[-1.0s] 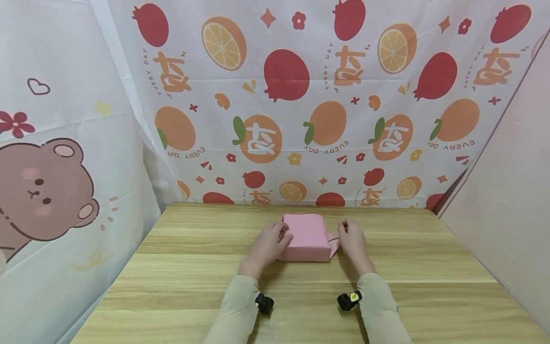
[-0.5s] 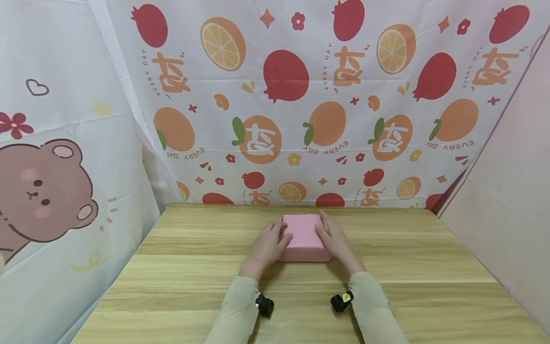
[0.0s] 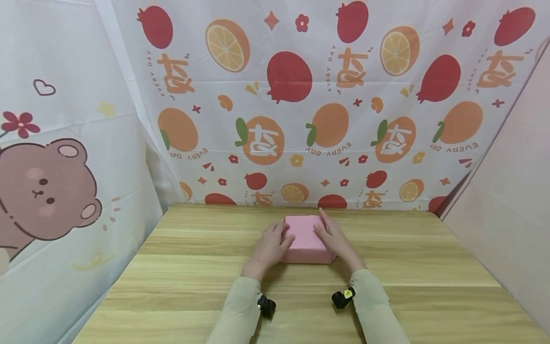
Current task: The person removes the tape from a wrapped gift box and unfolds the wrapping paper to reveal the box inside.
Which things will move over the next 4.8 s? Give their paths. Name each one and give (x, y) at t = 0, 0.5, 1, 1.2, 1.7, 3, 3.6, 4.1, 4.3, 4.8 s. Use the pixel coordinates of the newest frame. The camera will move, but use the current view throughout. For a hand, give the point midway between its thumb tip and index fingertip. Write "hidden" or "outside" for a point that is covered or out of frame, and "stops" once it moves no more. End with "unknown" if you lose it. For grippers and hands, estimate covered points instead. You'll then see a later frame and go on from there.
pink wrapping paper: (306, 239) (307, 239) (310, 242) (310, 245) (311, 252) (308, 273) stops
left hand: (277, 232) (278, 229) (281, 225) (284, 224) (289, 236) (288, 297) (274, 301) (267, 285) stops
right hand: (302, 216) (305, 214) (310, 217) (311, 218) (312, 231) (296, 304) (314, 295) (322, 281) stops

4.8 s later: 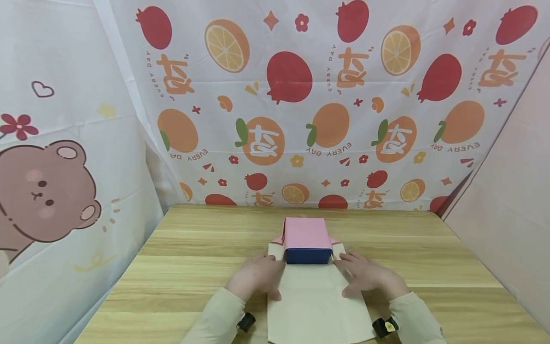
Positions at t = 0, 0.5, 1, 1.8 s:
left hand: (268, 284) (269, 269) (269, 235) (265, 224)
right hand: (324, 279) (322, 271) (323, 233) (315, 222)

